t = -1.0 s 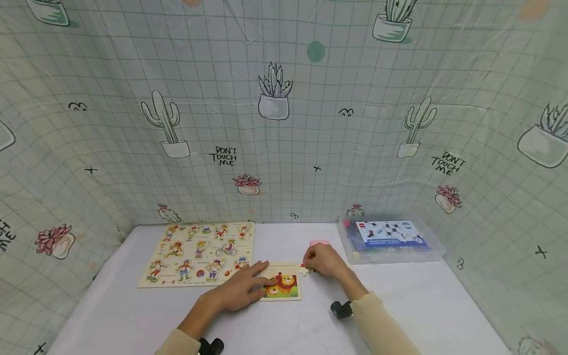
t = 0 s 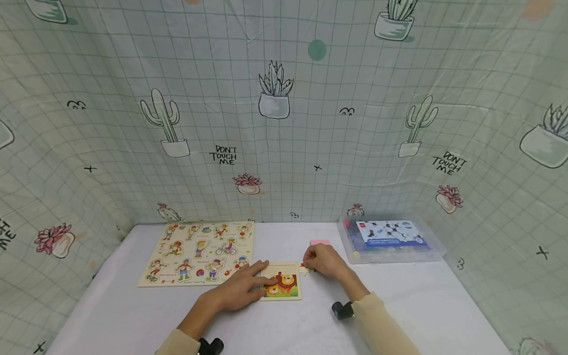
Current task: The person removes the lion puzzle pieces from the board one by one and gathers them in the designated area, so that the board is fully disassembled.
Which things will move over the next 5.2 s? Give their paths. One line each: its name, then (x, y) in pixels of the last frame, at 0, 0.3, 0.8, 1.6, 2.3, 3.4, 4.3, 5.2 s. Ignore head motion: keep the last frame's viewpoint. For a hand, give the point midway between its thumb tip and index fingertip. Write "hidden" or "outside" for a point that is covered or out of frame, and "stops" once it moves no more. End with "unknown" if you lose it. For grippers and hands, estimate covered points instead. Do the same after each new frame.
lion face puzzle piece: (290, 281) (290, 281) (290, 281) (290, 280) (289, 279) (289, 279) (304, 273) (331, 279)
right hand: (307, 261) (306, 262) (305, 261) (296, 283) (295, 283) (297, 276) (310, 268) (335, 274)

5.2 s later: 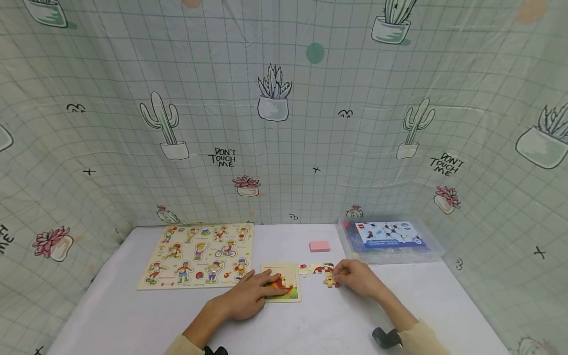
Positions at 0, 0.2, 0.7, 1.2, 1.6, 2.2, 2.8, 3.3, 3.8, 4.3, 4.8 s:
right hand: (335, 276) (335, 275) (335, 275) (336, 276) (336, 276) (337, 276) (337, 276) (336, 276) (309, 273) (286, 277) (285, 274)

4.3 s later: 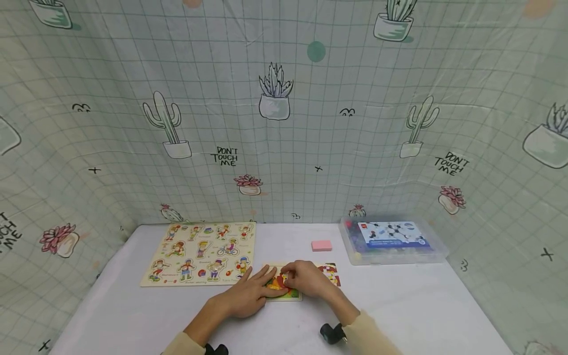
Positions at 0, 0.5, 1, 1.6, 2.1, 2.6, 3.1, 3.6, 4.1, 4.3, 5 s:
red-orange mane puzzle piece: (280, 281) (280, 280) (281, 280) (281, 280) (280, 279) (280, 279) (282, 277) (302, 270) (319, 282) stops
right hand: (287, 276) (286, 273) (287, 272) (285, 272) (284, 272) (284, 272) (285, 268) (304, 261) (319, 271) stops

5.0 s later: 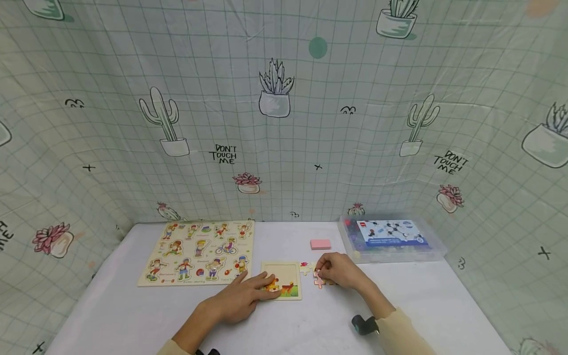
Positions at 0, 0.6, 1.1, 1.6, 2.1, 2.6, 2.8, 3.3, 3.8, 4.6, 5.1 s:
right hand: (320, 271) (320, 271) (320, 271) (320, 271) (319, 270) (319, 269) (318, 269) (296, 271) (278, 280) stops

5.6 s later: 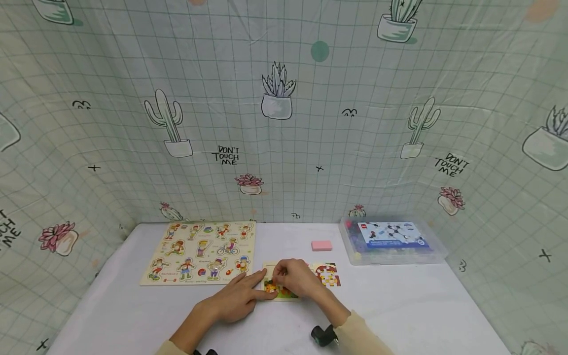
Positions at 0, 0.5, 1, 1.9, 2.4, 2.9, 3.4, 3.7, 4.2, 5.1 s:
dark green and orange puzzle piece: (271, 281) (273, 278) (297, 273) (306, 281) (306, 282) (306, 282) (306, 282) (306, 283) (306, 283) hidden
right hand: (277, 277) (281, 272) (303, 267) (312, 273) (311, 275) (312, 276) (312, 275) (312, 275) (312, 275) (295, 292)

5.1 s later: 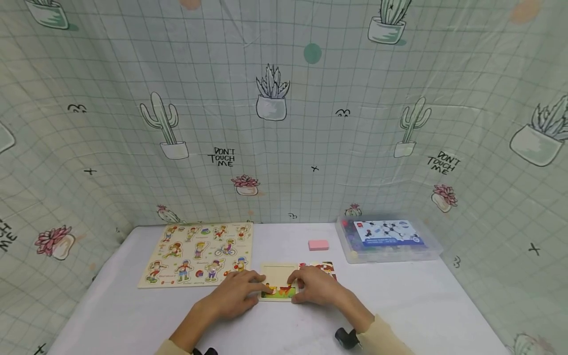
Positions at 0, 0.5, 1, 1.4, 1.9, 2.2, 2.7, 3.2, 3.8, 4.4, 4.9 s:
green grass corner puzzle piece: (290, 292) (290, 291) (291, 291) (291, 290) (291, 289) (292, 291) (323, 288) (334, 295) stops
right hand: (292, 291) (292, 291) (292, 290) (292, 289) (293, 286) (295, 283) (324, 279) (335, 285) stops

